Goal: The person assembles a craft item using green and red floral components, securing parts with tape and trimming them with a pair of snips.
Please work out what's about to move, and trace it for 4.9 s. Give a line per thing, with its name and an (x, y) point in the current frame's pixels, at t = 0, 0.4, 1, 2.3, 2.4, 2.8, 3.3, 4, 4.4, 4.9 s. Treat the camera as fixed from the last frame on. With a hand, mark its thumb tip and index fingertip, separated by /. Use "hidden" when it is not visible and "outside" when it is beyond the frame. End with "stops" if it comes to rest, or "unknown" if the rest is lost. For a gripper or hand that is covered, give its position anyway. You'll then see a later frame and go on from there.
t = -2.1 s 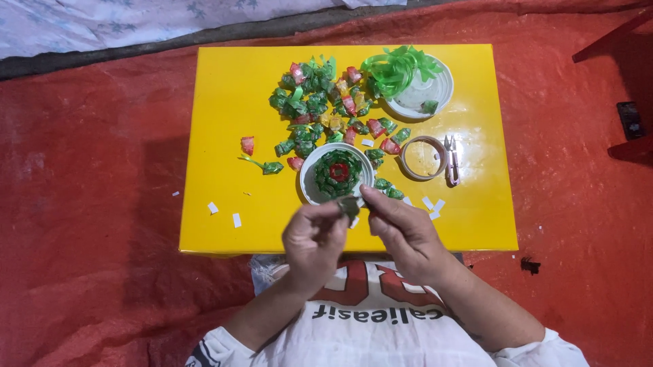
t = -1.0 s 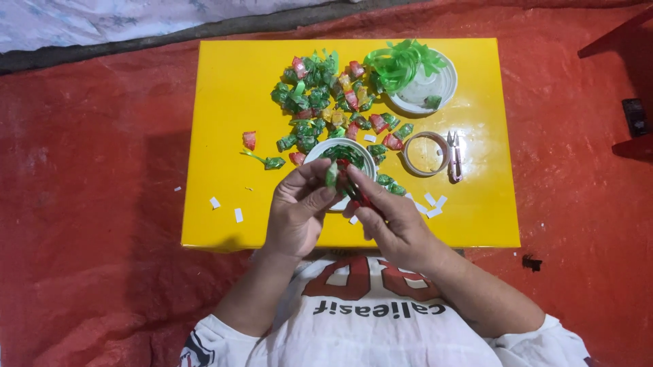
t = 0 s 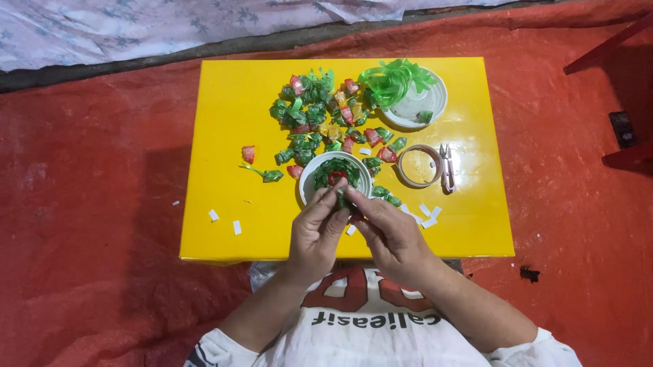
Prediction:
green wrapped candy: (343, 199) (345, 199) (342, 200) (352, 211) (344, 203) (344, 202) (346, 206) (343, 204) (345, 201) (350, 201)
red-handled snips: (356, 214) (361, 214) (367, 221) (380, 225) (366, 213) (360, 217) (360, 220) (361, 221) (363, 219) (366, 217)
left hand: (344, 215)/(348, 183) (346, 215)/(349, 183) (344, 218)/(340, 193) (349, 222)/(346, 210) (340, 214)/(339, 202) (345, 216)/(344, 205) (342, 215)/(341, 206) (343, 217)/(342, 205) (346, 214)/(348, 202) (347, 211)/(349, 198)
right hand: (363, 221)/(347, 187) (367, 221)/(348, 193) (369, 229)/(351, 193) (380, 212)/(359, 187) (377, 226)/(358, 192) (364, 228)/(347, 191) (373, 225)/(354, 199) (370, 227)/(350, 195) (369, 222)/(351, 197) (378, 217)/(360, 194)

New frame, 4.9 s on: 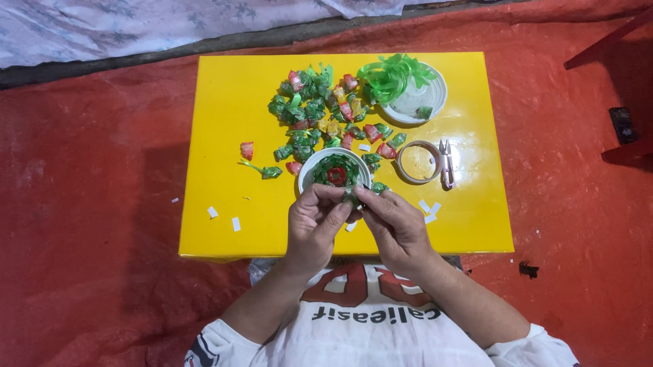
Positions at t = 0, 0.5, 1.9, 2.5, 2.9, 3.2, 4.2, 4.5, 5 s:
left hand: (346, 206)/(348, 194) (334, 203)/(335, 189) (348, 213)/(347, 198) (342, 213)/(344, 202) (340, 210)/(340, 194) (341, 212)/(340, 195) (333, 201)/(333, 195) (342, 208)/(342, 201) (349, 213)/(348, 207)
right hand: (377, 213)/(359, 190) (372, 211)/(355, 179) (369, 212)/(349, 188) (376, 218)/(350, 194) (368, 222)/(350, 185) (363, 219)/(347, 184) (374, 219)/(352, 187) (365, 221)/(349, 185) (371, 215)/(353, 190)

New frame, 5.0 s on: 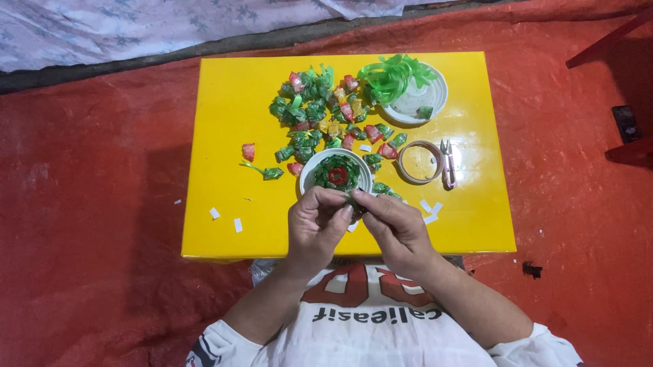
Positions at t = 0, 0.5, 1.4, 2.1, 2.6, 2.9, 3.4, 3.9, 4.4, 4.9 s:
green wrapped candy: (352, 202) (349, 211) (355, 216) (353, 212) (346, 208) (350, 209) (357, 211) (345, 209) (337, 198) (340, 193)
red-handled snips: (372, 223) (380, 232) (389, 241) (380, 223) (380, 221) (394, 214) (397, 198) (382, 195) (377, 222) (369, 210)
left hand: (349, 213)/(349, 207) (344, 216)/(340, 211) (350, 225)/(347, 218) (345, 216)/(343, 202) (345, 217)/(350, 201) (337, 212)/(351, 199) (352, 213)/(360, 204) (357, 218)/(360, 192) (341, 213)/(341, 188) (348, 212)/(348, 186)
right hand: (371, 215)/(353, 191) (379, 215)/(355, 195) (385, 223)/(361, 204) (384, 232)/(376, 176) (381, 231)/(371, 193) (365, 215)/(361, 196) (362, 212)/(364, 190) (358, 204)/(355, 192) (377, 233)/(364, 188) (375, 220)/(359, 190)

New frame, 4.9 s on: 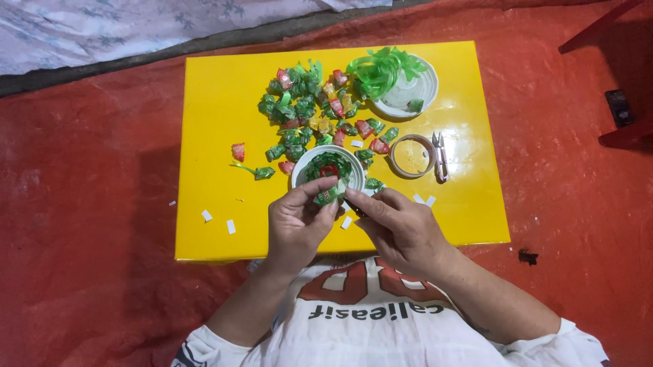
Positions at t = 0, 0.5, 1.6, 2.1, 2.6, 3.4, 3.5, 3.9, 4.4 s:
green wrapped candy: (330, 194) (329, 196) (333, 203) (334, 205) (340, 200) (337, 201) (340, 202) (341, 204) (329, 208)
red-handled snips: (359, 211) (357, 213) (363, 214) (366, 218) (366, 220) (360, 208) (362, 208) (358, 210) (372, 208)
left hand: (338, 213)/(338, 186) (338, 213)/(338, 185) (342, 219)/(342, 192) (343, 220)/(344, 193) (342, 217)/(339, 191) (337, 214)/(334, 204) (338, 213)/(335, 204) (340, 212)/(337, 205) (329, 218)/(326, 207)
right hand: (366, 220)/(348, 191) (364, 222)/(345, 194) (372, 215)/(347, 192) (367, 224)/(351, 189) (369, 230)/(355, 194) (364, 219)/(346, 196) (365, 217)/(347, 195) (364, 214)/(347, 189) (373, 219)/(365, 177)

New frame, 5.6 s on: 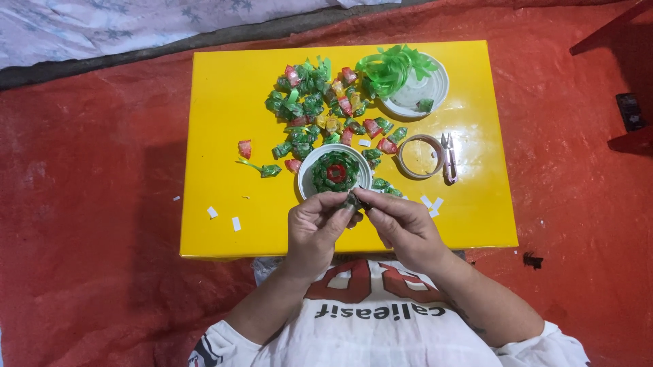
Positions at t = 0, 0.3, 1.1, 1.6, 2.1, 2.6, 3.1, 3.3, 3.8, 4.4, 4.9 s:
green wrapped candy: (351, 201) (351, 203) (350, 202) (349, 203) (347, 203) (348, 203) (350, 209) (350, 209) (350, 206) (353, 221) (365, 228)
red-handled snips: (366, 207) (367, 207) (368, 217) (364, 217) (364, 218) (364, 218) (363, 216) (366, 216) (383, 240) (370, 219) (374, 224)
left hand: (349, 215)/(352, 198) (350, 215)/(353, 199) (344, 211)/(345, 200) (345, 214)/(345, 203) (345, 214)/(348, 200) (346, 215)/(348, 201) (347, 215)/(349, 203) (346, 217)/(348, 207) (345, 218)/(344, 208) (344, 217)/(342, 226) (364, 214)/(359, 227)
right hand: (376, 214)/(358, 189) (376, 211)/(359, 186) (371, 227)/(356, 189) (367, 227)/(353, 193) (367, 225)/(352, 193) (363, 226)/(349, 192) (367, 225)/(351, 198) (375, 223)/(356, 199) (376, 219)/(355, 197) (377, 226)/(354, 202) (384, 228)/(361, 205)

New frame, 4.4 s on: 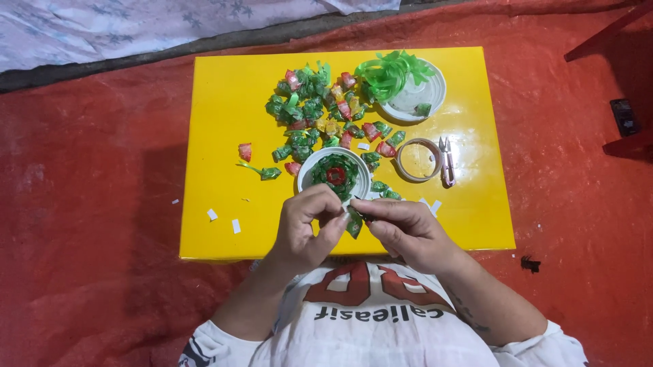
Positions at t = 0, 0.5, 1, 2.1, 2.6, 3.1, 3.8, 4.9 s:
green wrapped candy: (353, 221) (365, 228) (364, 233) (356, 213) (356, 205) (351, 204) (349, 208) (356, 243)
red-handled snips: (369, 219) (373, 225) (377, 235) (381, 224) (372, 223) (369, 221) (366, 221) (419, 208)
left hand: (344, 218)/(342, 227) (364, 214)/(359, 227) (352, 221)/(348, 238) (339, 214)/(346, 222) (347, 220)/(350, 205) (350, 219)/(350, 206) (357, 215)/(360, 211) (355, 256)/(353, 249)
right hand: (377, 226)/(354, 202) (383, 228)/(361, 205) (383, 234)/(361, 210) (389, 230)/(370, 189) (374, 233)/(361, 189) (370, 228)/(354, 191) (373, 224)/(351, 197) (417, 181)/(400, 155)

